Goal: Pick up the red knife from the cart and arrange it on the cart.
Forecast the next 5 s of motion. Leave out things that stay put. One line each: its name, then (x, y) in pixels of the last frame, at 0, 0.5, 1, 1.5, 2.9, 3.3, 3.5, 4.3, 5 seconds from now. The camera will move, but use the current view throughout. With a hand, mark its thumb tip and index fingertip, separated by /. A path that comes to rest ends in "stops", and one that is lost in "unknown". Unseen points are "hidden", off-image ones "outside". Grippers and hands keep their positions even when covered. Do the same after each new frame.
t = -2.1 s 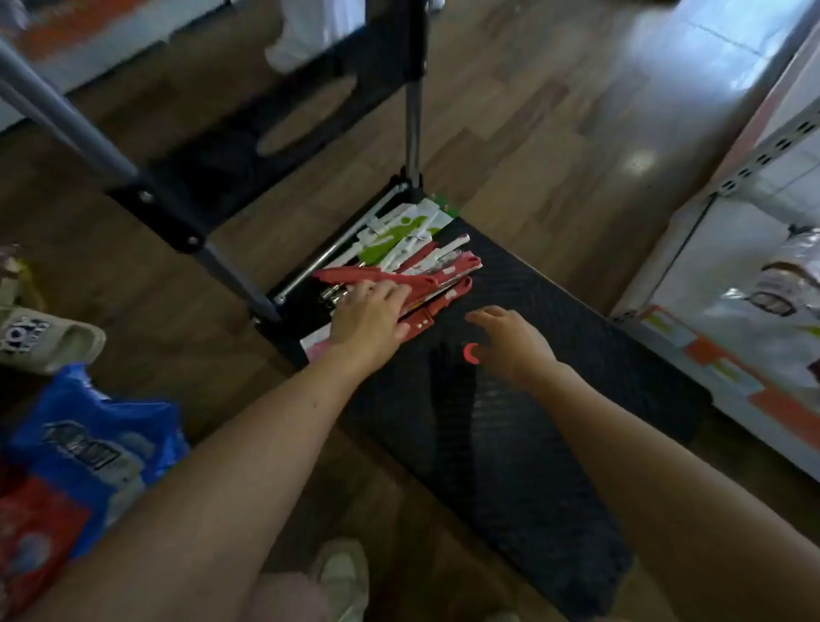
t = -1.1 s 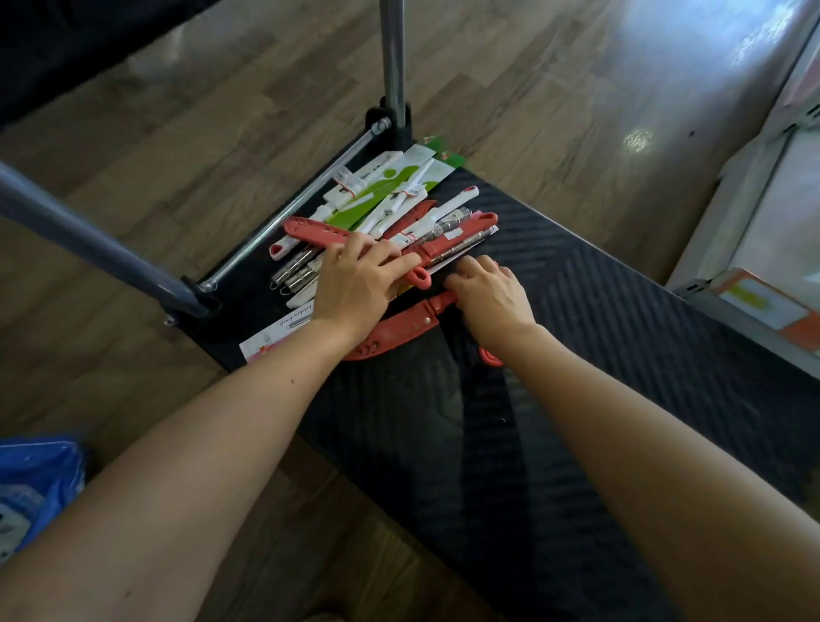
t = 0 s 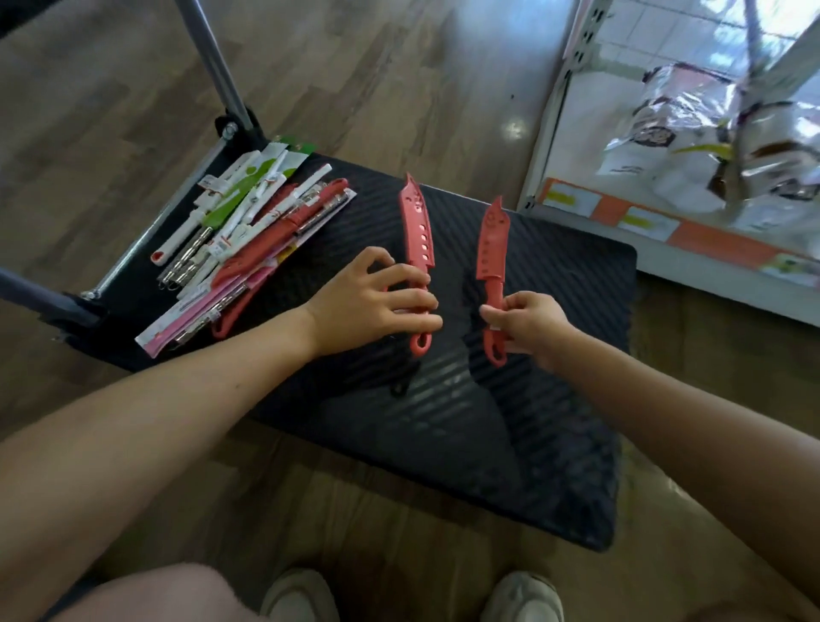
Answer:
red sheathed knife: (419, 263) (522, 330) (535, 333) (539, 341) stops
red sheathed knife: (493, 278) (592, 321) (584, 348) (575, 352) (569, 356) stops
red sheathed knife: (279, 232) (279, 232) (279, 232) (279, 232) (279, 232) (288, 228) (296, 232) (334, 291) (428, 329)
left hand: (416, 308)/(436, 319) (495, 364)/(504, 384) (505, 364)/(520, 381) (498, 369)/(521, 364) (288, 257)/(263, 220) (270, 250)/(234, 199) (275, 249)/(235, 197) (326, 251)/(335, 264) (432, 291)/(433, 298)
right hand: (476, 306)/(490, 314) (571, 343)/(583, 348) (567, 368)/(583, 375) (568, 345)/(570, 331) (339, 246)/(319, 216) (321, 219)/(303, 198) (330, 212)/(322, 208) (336, 336)/(326, 341) (480, 304)/(474, 304)

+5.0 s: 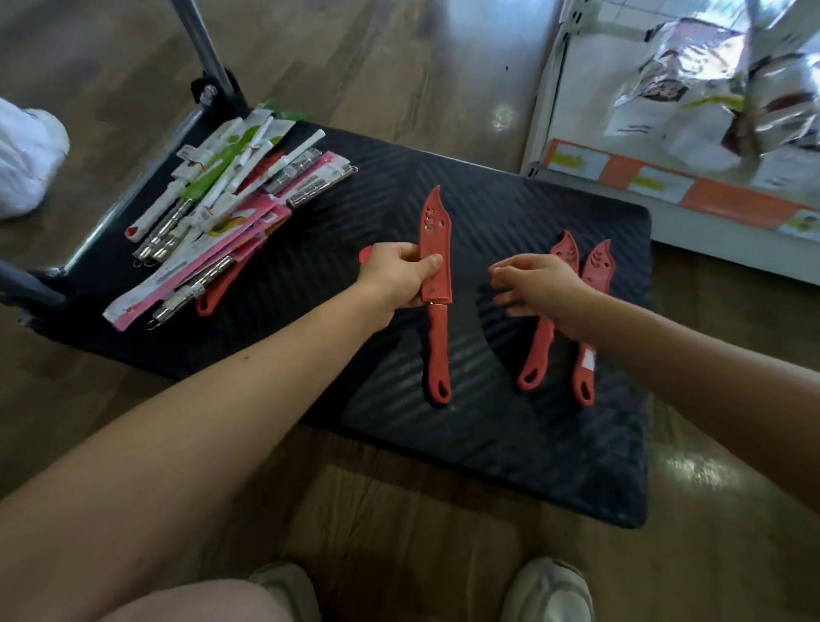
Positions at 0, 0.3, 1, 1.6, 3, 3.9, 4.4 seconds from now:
red sheathed knife: (437, 295) (502, 308) (523, 315) stops
steel knife in pink sleeve: (261, 223) (261, 223) (261, 223) (261, 223) (283, 236) (363, 257) (328, 287)
steel knife in pink sleeve: (228, 231) (228, 231) (228, 231) (228, 231) (228, 231) (228, 231) (319, 206)
left hand: (439, 256)/(441, 262) (504, 270)/(505, 274) (470, 255)/(476, 251) (308, 251)/(316, 245) (309, 264)/(319, 258) (334, 253)/(332, 251) (305, 246)/(299, 246)
right hand: (492, 269)/(484, 270) (570, 241)/(562, 232) (528, 245)/(522, 227) (374, 253)/(376, 236) (352, 231)/(336, 207) (435, 258)/(426, 255) (404, 338)/(373, 345)

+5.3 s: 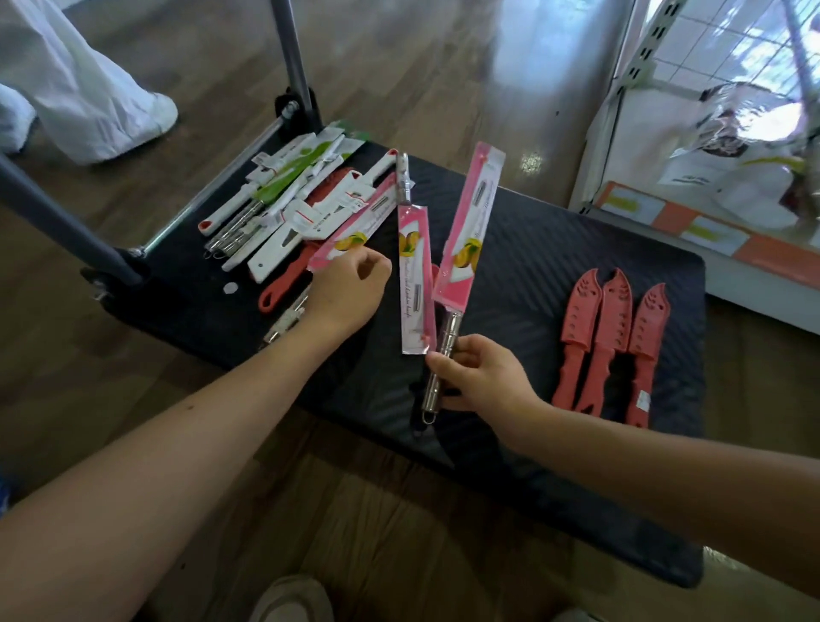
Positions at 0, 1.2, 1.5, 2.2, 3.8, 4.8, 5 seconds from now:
steel knife in pink sleeve: (455, 282) (502, 307) stops
steel knife in pink sleeve: (411, 246) (411, 246) (411, 246) (406, 267) (451, 232) (456, 307) (442, 325)
left hand: (385, 252)/(387, 261) (397, 218)/(400, 209) (387, 187)/(397, 181) (350, 203)/(386, 204) (375, 232)/(399, 226) (361, 270)/(337, 246) (354, 272)/(341, 240)
right hand: (426, 355)/(431, 351) (443, 273)/(438, 273) (445, 260)/(440, 259) (516, 257)/(503, 250) (438, 229)/(434, 203) (459, 268)/(459, 273) (443, 284)/(443, 289)

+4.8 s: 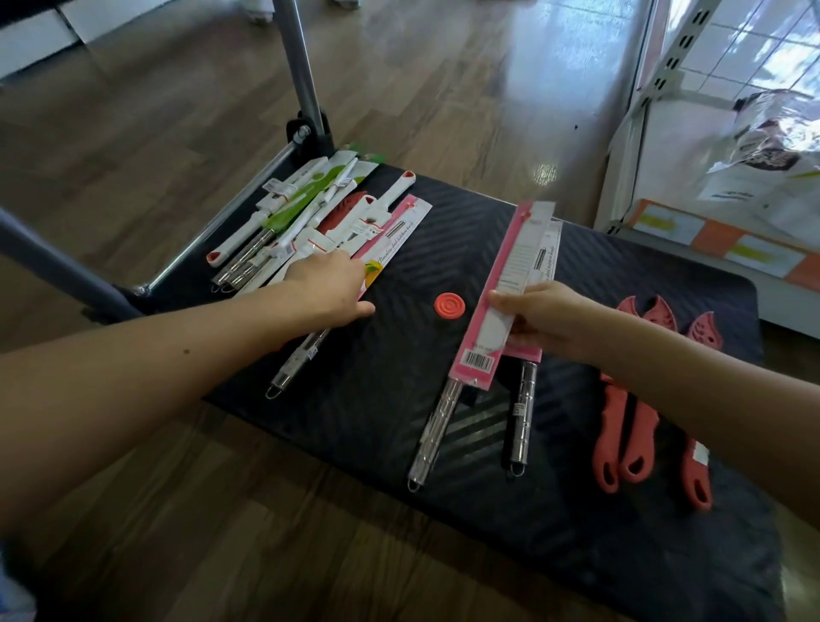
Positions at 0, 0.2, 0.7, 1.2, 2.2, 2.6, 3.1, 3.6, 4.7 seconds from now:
steel knife in pink sleeve: (482, 346) (467, 366) (466, 369) (472, 376) (472, 376) (472, 376) (472, 372) (481, 344) (475, 341)
steel knife in pink sleeve: (356, 285) (356, 285) (356, 285) (353, 288) (523, 314) (521, 334) (519, 357) stops
left hand: (376, 303)/(350, 277) (369, 305)/(355, 270) (361, 320)/(356, 274) (351, 332)/(333, 279) (521, 364)/(486, 349) (486, 321)/(465, 316) (482, 332)/(478, 313) (486, 306)/(483, 298) (399, 312)/(402, 298)
right hand: (483, 300)/(483, 306) (466, 318)/(466, 323) (471, 313)/(483, 326) (467, 328)/(479, 286) (508, 298)/(504, 312) (509, 326)/(510, 338) (509, 348)/(523, 356) (510, 345)/(523, 352) (427, 306)/(427, 286)

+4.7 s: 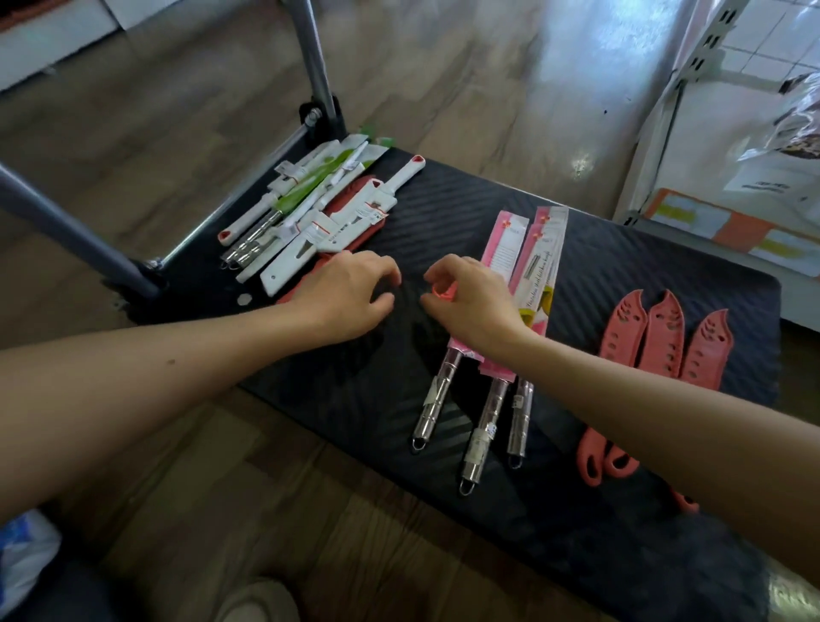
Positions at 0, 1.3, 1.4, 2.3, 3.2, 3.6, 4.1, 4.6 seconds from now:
red sheathed knife: (331, 257) (346, 276) (358, 283) (506, 302) (617, 367) (630, 374) stops
left hand: (393, 294)/(397, 281) (344, 300)/(325, 313) (358, 309)/(341, 317) (502, 324)/(489, 320) (544, 285)/(536, 273) (511, 281)/(503, 268) (429, 242)/(421, 233) (415, 213)/(396, 185)
right hand: (420, 289)/(422, 270) (414, 300)/(411, 301) (414, 303)/(412, 308) (493, 298)/(486, 313) (608, 350)/(637, 331) (542, 310)/(556, 286) (439, 272)/(433, 252) (431, 263)/(426, 253)

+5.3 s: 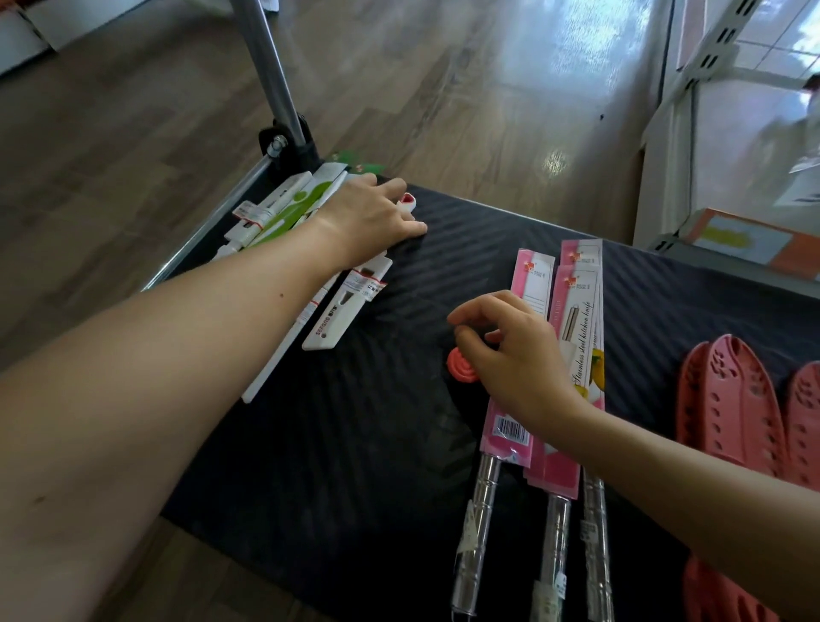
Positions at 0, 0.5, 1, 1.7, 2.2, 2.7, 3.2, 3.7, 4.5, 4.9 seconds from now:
white sheathed knife: (365, 269) (394, 316) (419, 367) (502, 441) (555, 470) (447, 380) (421, 410) (430, 426) (428, 433) (428, 433)
white sheathed knife: (305, 312) (305, 312) (305, 312) (305, 312) (305, 312) (305, 312) (305, 312) (305, 312) (300, 325) (337, 284)
left hand: (394, 217)/(427, 216) (366, 255)/(401, 265) (379, 297)/(441, 311) (489, 341)/(537, 341) (466, 325)/(512, 298) (352, 295)/(367, 251) (321, 297)/(321, 263) (334, 302)/(319, 259) (320, 316)/(325, 279) (349, 292)/(351, 258)
right hand: (453, 321)/(442, 317) (475, 324)/(464, 320) (472, 429)/(422, 384) (517, 427)/(481, 429) (550, 440)/(518, 377) (453, 347)/(458, 329) (414, 379)/(431, 362) (420, 395)/(444, 364) (391, 409)/(404, 348) (422, 361)/(413, 343)

